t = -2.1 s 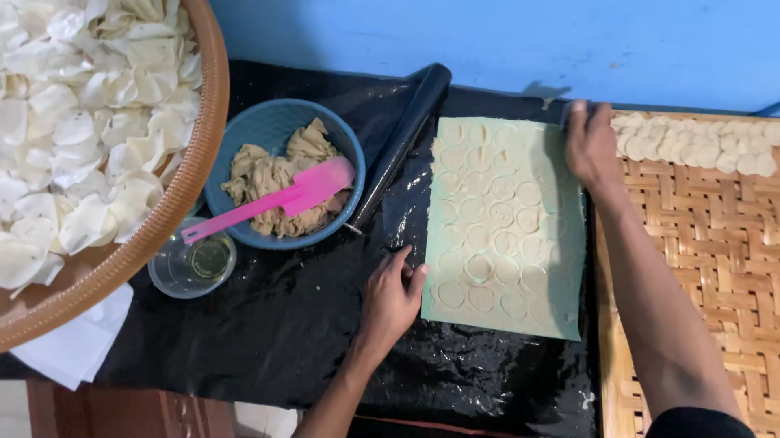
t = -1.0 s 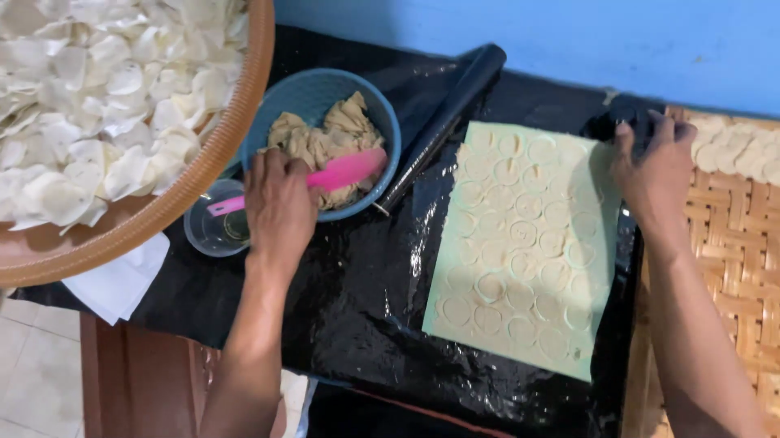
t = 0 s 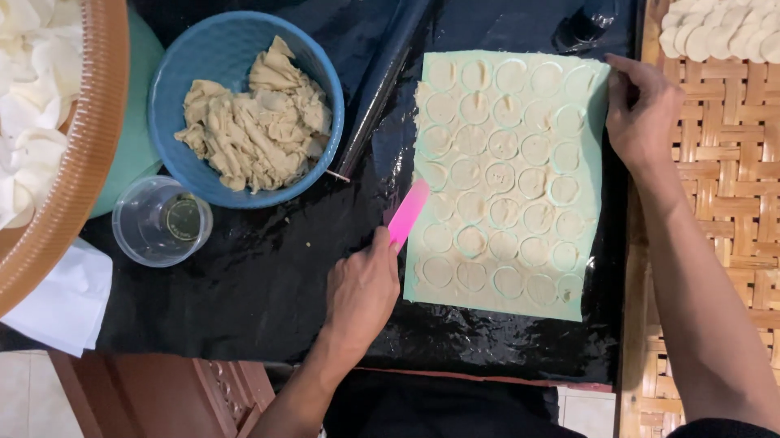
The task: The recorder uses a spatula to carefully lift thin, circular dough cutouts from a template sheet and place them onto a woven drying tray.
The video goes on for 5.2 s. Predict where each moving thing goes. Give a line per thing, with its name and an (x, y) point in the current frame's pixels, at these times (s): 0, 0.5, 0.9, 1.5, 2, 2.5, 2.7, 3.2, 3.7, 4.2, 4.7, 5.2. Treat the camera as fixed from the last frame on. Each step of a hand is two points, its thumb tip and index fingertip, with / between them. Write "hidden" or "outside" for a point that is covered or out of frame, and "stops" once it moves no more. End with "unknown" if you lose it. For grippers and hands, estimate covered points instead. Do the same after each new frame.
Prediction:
pink spatula: (394, 243) (374, 233) (397, 203) (385, 190) (409, 161) (415, 133) (405, 142) (417, 137) (369, 210) (379, 217) (379, 177) (383, 185)
green sheet with rolled dough: (506, 183) (503, 185) (505, 188) (507, 191) (509, 190) (512, 194) (512, 193) (514, 196) (509, 191) (492, 186) stops
small dough scraps: (420, 95) (420, 95) (420, 95) (420, 95) (431, 94) hidden hidden hidden (392, 117) (392, 117) (392, 92) (396, 98)
left hand: (398, 244)/(386, 248) (376, 237)/(365, 242) (400, 207)/(388, 209) (385, 191)/(373, 196) (409, 167)/(397, 166) (416, 134)/(405, 111) (406, 138)/(394, 128) (418, 134)/(408, 101) (369, 204)/(361, 204) (386, 197)/(388, 205) (387, 153)/(393, 167) (389, 175)/(391, 180)
right hand: (624, 83)/(612, 66) (615, 87)/(603, 72) (618, 89)/(605, 74) (621, 87)/(610, 74) (622, 86)/(613, 72) (621, 83)/(613, 70) (620, 83)/(614, 70) (623, 82)/(617, 64) (622, 79)/(615, 66) (660, 74)/(656, 40) (410, 92)/(391, 75) (431, 122)/(397, 112)

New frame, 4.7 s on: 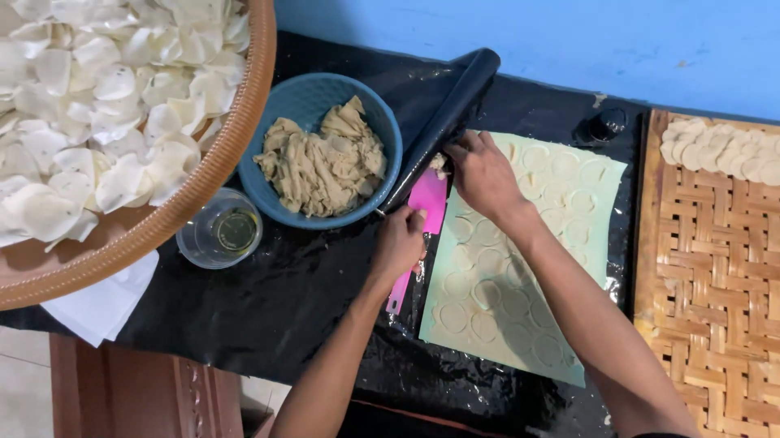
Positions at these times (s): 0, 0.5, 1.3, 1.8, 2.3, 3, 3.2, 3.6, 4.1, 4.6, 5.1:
pink spatula: (418, 229) (432, 235) (384, 298) (399, 269) (333, 214) (333, 188) (321, 192) (495, 245) (639, 285) (636, 289) (552, 267)
small dough scraps: (439, 162) (451, 167) (417, 207) (418, 213) hidden hidden hidden hidden hidden hidden hidden
thin round dough cutout: hidden hidden hidden hidden hidden hidden hidden hidden (474, 194) (488, 206) (490, 206)
thin round dough cutout: hidden hidden hidden hidden hidden hidden hidden hidden (484, 170) (501, 180) (502, 179)
thin round dough cutout: hidden hidden hidden hidden hidden hidden hidden hidden (493, 143) (512, 153) (514, 151)
left hand: (426, 210)/(427, 223) (435, 228)/(432, 232) (386, 285)/(384, 284) (403, 260)/(403, 266) (343, 226)/(331, 200) (376, 228)/(349, 199) (329, 234)/(303, 203) (467, 294)/(462, 266) (477, 147)/(467, 166) (466, 194)/(484, 177) (461, 194)/(488, 190)
right hand: (457, 164)/(444, 149) (481, 191)/(457, 178) (448, 214)/(435, 196) (441, 220)/(422, 206) (445, 202)/(435, 169) (490, 242)/(483, 226) (459, 246)/(457, 235) (481, 267)/(465, 253) (637, 300)/(627, 298) (631, 301)/(625, 294) (553, 290)/(558, 287)

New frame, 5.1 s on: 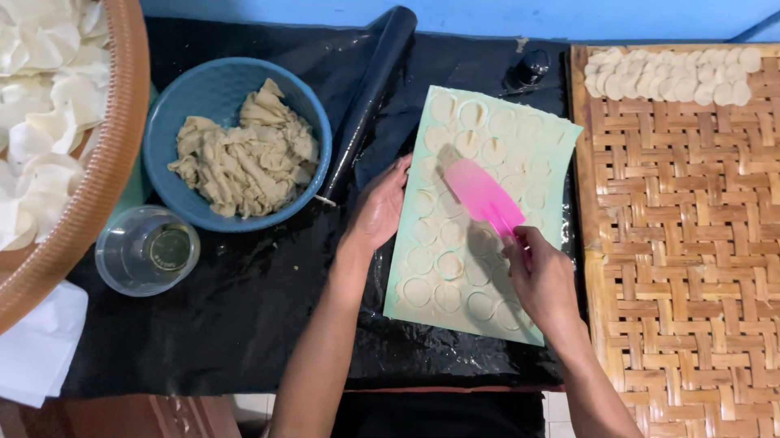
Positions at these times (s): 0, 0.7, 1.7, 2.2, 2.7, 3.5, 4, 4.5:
pink spatula: (501, 217) (498, 207) (666, 208) (776, 154) outside outside outside (603, 239)
green sheet with rolled dough: (480, 214) (480, 216) (478, 231) (543, 225) (553, 234) (551, 230) (562, 238) (554, 234)
thin round dough cutout: (431, 169) (432, 170) (648, 139) (759, 94) (754, 99) stops
thin round dough cutout: (438, 139) (437, 141) (427, 152) (483, 147) (495, 149) (492, 149) (506, 152) (507, 149)
thin round dough cutout: (442, 107) (443, 110) (433, 122) (490, 115) (503, 118) (500, 118) (516, 120) (518, 118)
left hand: (399, 162)/(427, 153) (405, 166)/(428, 152) (405, 181)/(414, 171) (464, 172)/(476, 160) (473, 174)/(489, 159) (473, 177)/(486, 159) (487, 190)/(496, 165) (487, 155)/(514, 152)
right hand: (507, 239)/(511, 235) (505, 223)/(510, 215) (657, 224)/(649, 224) (760, 163)/(756, 173) (761, 160)/outside outside (758, 172)/outside (601, 266)/(605, 256)

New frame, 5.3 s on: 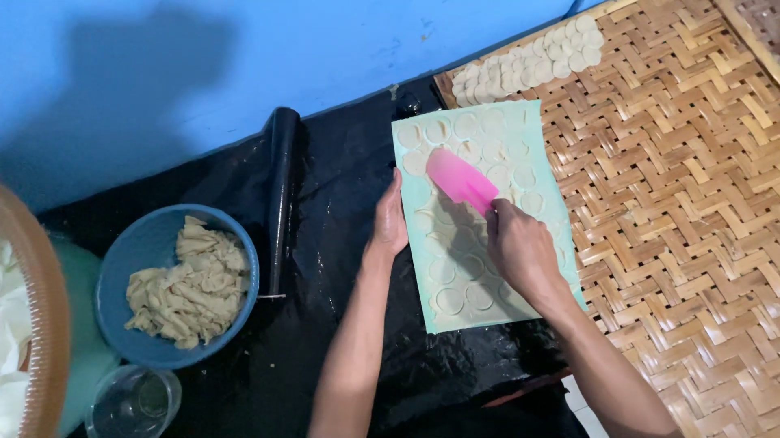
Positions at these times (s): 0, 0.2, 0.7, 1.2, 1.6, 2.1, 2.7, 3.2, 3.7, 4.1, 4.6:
pink spatula: (483, 201) (485, 197) (491, 197) (481, 189) (477, 187) (470, 186) (532, 152) (453, 157) (422, 156) (418, 151) (422, 149)
thin round dough cutout: (416, 163) (415, 162) (416, 160) (413, 159) (413, 158) (414, 154) (432, 168) (424, 168) hidden hidden hidden
left hand: (394, 171)/(422, 158) (395, 171)/(422, 159) (394, 170)/(421, 159) (395, 169)/(420, 156) (397, 168)/(422, 158) (385, 166)/(421, 154) (384, 169)/(421, 158) (380, 166)/(419, 155) (370, 169)/(416, 157) stops
right hand: (490, 213)/(493, 209) (493, 211)/(496, 208) (499, 214)/(503, 208) (490, 203)/(493, 200) (491, 202)/(492, 193) (483, 199)/(482, 201) (534, 177)/(530, 190) (457, 185)/(468, 174) (427, 177)/(435, 161) (424, 171)/(433, 160) (432, 176)/(438, 154)

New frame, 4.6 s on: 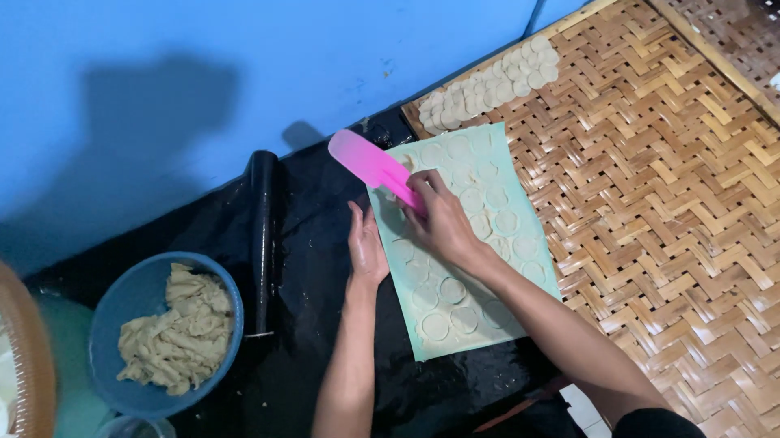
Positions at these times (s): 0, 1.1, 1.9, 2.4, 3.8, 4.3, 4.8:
pink spatula: (392, 181) (575, 49) (559, 139) (459, 204) (448, 197) (565, 132) (597, 73)
green sheet with rolled dough: (462, 240) (463, 248) (471, 242) (473, 242) (471, 254) stops
thin round dough cutout: hidden (385, 173) (387, 169) (390, 170) (396, 169) (541, 78) (562, 34)
left hand: (347, 204)/(391, 190) (351, 208)/(394, 195) (359, 203)/(399, 189) (365, 202)/(406, 189) (367, 207)/(407, 197) stops
right hand: (404, 205)/(408, 185) (570, 71)/(579, 64) (562, 156)/(561, 169) (466, 218)/(471, 217) (460, 210)/(457, 224) (570, 145)/(558, 155) (592, 79)/(595, 93)

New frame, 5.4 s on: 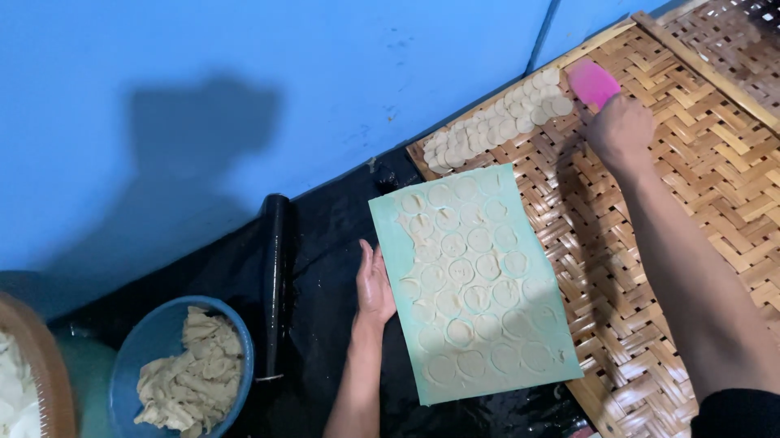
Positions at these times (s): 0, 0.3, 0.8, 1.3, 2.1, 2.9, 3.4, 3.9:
pink spatula: (607, 102) (566, 155) (476, 220) (470, 222) (457, 205) (402, 193) (411, 191) (400, 200)
right hand: (575, 110)/(611, 121) (568, 172)/(567, 174) (488, 239)/(489, 230) (483, 237)/(482, 229) (448, 235)/(473, 231) (410, 217)/(414, 196) (418, 216)/(422, 194) (402, 217)/(414, 203)

